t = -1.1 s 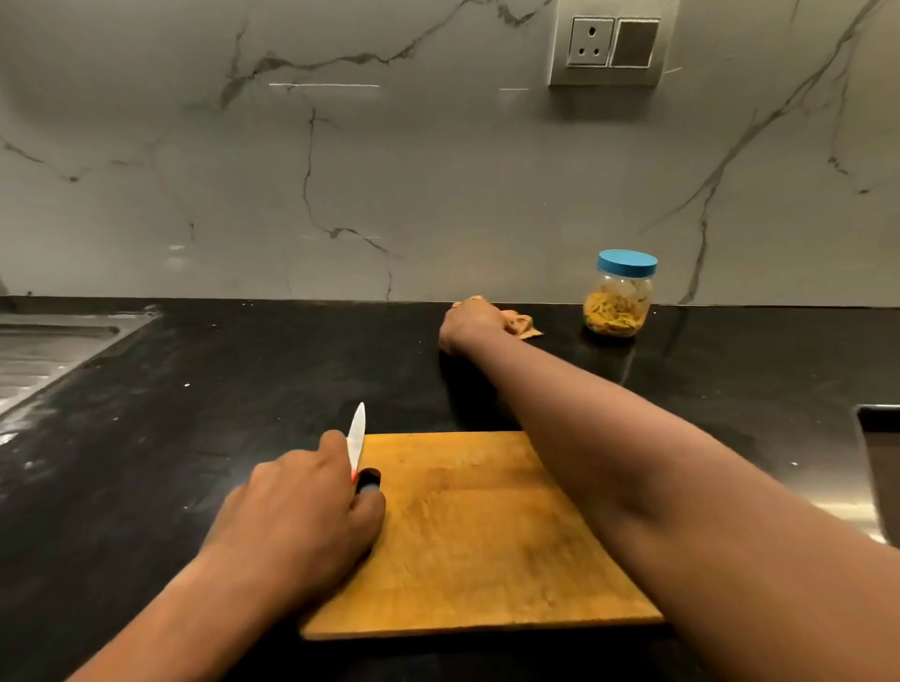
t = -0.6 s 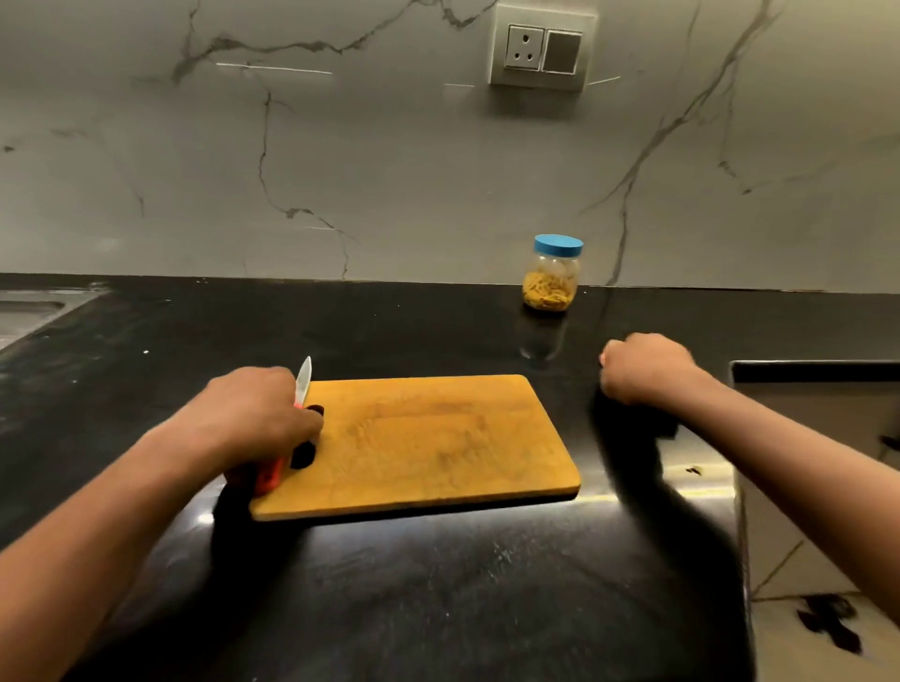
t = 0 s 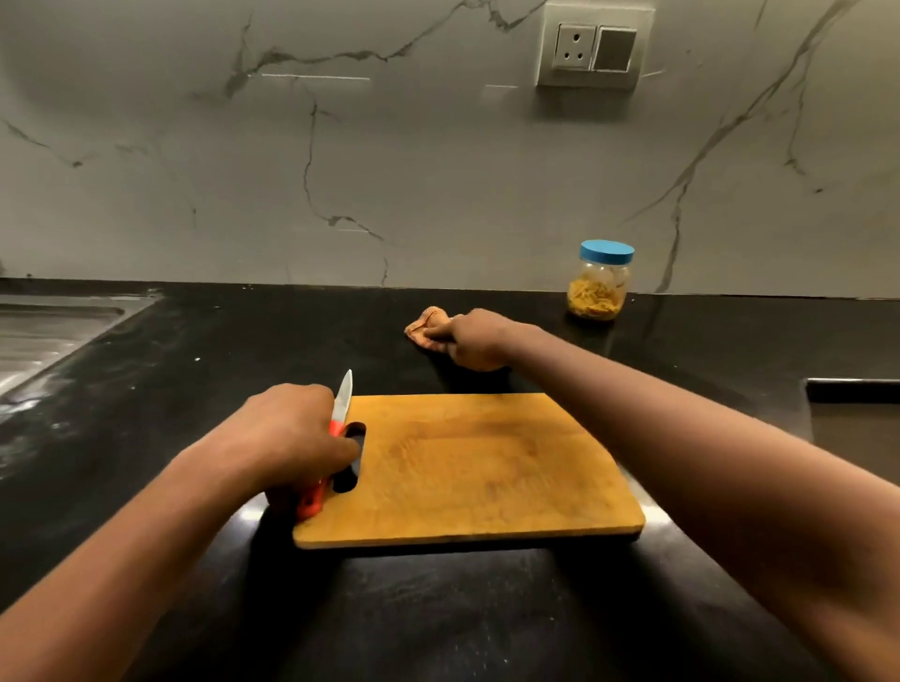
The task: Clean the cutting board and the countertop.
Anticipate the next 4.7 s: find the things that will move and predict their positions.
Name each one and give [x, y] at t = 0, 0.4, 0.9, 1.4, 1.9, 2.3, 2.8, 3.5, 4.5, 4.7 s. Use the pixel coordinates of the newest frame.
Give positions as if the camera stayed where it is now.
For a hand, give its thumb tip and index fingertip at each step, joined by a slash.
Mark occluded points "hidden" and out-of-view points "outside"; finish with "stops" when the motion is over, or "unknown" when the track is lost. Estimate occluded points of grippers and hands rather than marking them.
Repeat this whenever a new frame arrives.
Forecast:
orange checked cloth: [429, 329] [612, 378] [488, 283] [442, 307] [671, 390] [507, 333] [421, 294] [438, 298] stops
red-handled knife: [332, 435] [334, 429] [352, 405] [371, 380] [396, 498] [415, 493] [416, 497] [416, 430] stops
left hand: [359, 445]/[334, 438] [344, 438]/[327, 434] [382, 411]/[361, 424] [403, 407]/[387, 416] [424, 406]/[425, 416] [430, 410]/[410, 428] [454, 408]/[430, 405] [644, 457]/[638, 427] [771, 475]/[771, 474] [780, 453]/[763, 445]
right hand: [435, 348]/[430, 339] [637, 408]/[599, 385] [511, 306]/[477, 288] [454, 323]/[454, 318] [691, 423]/[669, 419] [497, 337]/[510, 335] [407, 316]/[426, 269] [725, 405]/[707, 408] [835, 456]/[816, 462] [836, 431]/[824, 436]

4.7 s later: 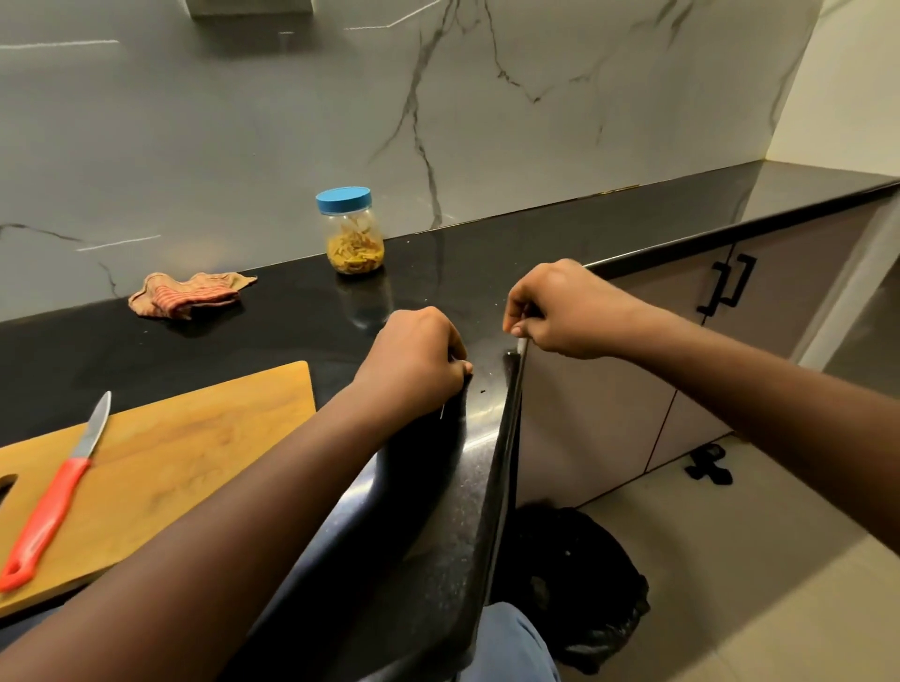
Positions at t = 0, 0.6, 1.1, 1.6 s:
left hand: [475, 359]/[469, 356] [500, 380]/[500, 386] [585, 401]/[599, 406] [593, 474]/[593, 469]
right hand: [519, 324]/[512, 331] [525, 359]/[516, 365] [616, 428]/[599, 429] [616, 469]/[621, 471]

